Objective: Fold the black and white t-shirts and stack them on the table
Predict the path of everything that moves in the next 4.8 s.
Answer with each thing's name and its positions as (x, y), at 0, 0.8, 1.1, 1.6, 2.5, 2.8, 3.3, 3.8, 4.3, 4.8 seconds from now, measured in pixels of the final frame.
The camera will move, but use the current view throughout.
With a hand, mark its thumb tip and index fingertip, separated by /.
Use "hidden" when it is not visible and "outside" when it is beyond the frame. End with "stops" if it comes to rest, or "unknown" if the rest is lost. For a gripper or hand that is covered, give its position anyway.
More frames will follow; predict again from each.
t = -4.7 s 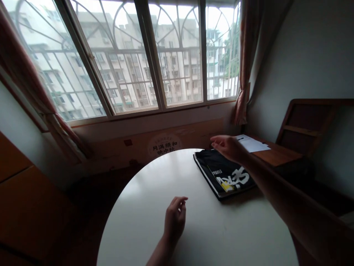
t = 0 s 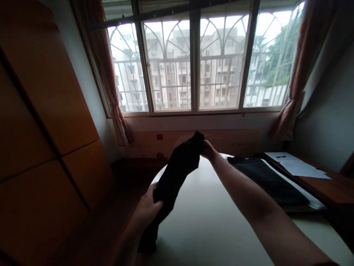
black t-shirt with yellow and white print: (170, 181) (171, 193) (163, 182) (163, 186) (160, 186) (165, 179) (164, 187) stops
plain black t-shirt: (268, 181) (268, 181) (268, 181) (268, 181) (268, 181) (268, 181) (267, 176) (221, 218) (215, 223) (218, 223)
left hand: (164, 205)/(164, 186) (153, 220)/(158, 203) (156, 199)/(156, 189) (160, 211)/(162, 197) (159, 201)/(154, 194) (165, 194)/(161, 185) (183, 184)/(179, 173) unknown
right hand: (197, 147)/(195, 147) (181, 166)/(179, 165) (177, 162)/(175, 158) (181, 164)/(168, 161) (181, 167)/(176, 157) (209, 163)/(204, 156) (247, 174)/(249, 177) (248, 226)/(240, 225) (246, 200)/(241, 196) (232, 218)/(225, 209)

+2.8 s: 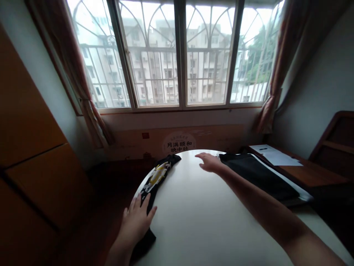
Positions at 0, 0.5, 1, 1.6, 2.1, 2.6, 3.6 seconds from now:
black t-shirt with yellow and white print: (152, 188) (150, 202) stops
plain black t-shirt: (259, 175) (256, 173) (209, 236) (205, 239) (209, 244) (227, 228) (218, 252)
left hand: (153, 207)/(147, 195) (175, 194)/(169, 180) unknown
right hand: (201, 164)/(196, 157) (242, 173)/(243, 176) (258, 245)/(249, 245) (245, 204)/(240, 200) (235, 232)/(226, 221) (288, 187)/(284, 178) (243, 215)/(239, 199)

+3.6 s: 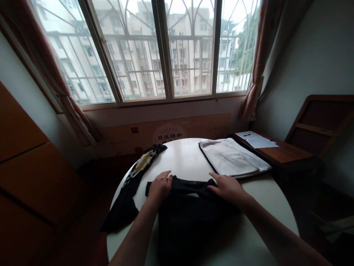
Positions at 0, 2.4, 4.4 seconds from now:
plain black t-shirt: (191, 218) hidden (139, 186)

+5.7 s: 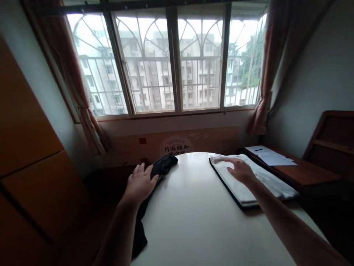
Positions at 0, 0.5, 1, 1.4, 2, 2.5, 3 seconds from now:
white t-shirt: (257, 180) (247, 176) (233, 193) (218, 233) (219, 234) (209, 232) (211, 231)
left hand: (156, 174)/(151, 166) (212, 212)/(212, 204) (198, 190)/(200, 188) (216, 217)/(212, 216) (208, 201)/(207, 205) (200, 190)/(199, 190) (195, 190)/(194, 189)
right hand: (229, 167)/(224, 160) (261, 179)/(264, 179) (219, 218)/(220, 222) (230, 205)/(219, 205) (227, 193)/(230, 205) (217, 213)/(210, 193) (213, 206)/(210, 188)

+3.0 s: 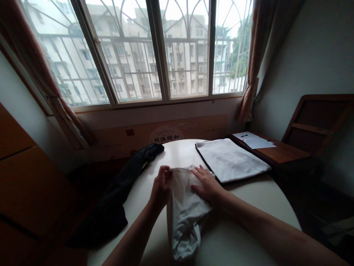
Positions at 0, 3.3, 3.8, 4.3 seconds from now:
white t-shirt: (187, 208) (159, 211) (125, 180) (119, 188)
left hand: (172, 173)/(171, 172) outside/(148, 231) (91, 224)/(101, 193) (110, 213)/(110, 198)

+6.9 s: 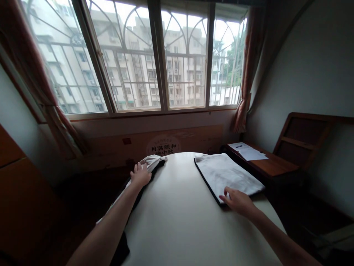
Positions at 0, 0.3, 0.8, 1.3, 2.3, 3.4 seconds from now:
white t-shirt: (128, 188) (116, 215) stops
white t-shirt: (227, 174) (228, 176) (231, 175) (209, 248) (217, 255) outside
left hand: (151, 173)/(146, 164) (179, 204)/(177, 186) (185, 214)/(189, 210) (183, 206)/(185, 204) (192, 227)/(201, 225) (165, 244)/(173, 252)
right hand: (223, 197)/(226, 198) (222, 198)/(225, 201) (227, 185)/(228, 192) outside (239, 217)/(238, 218) (213, 219)/(203, 207)

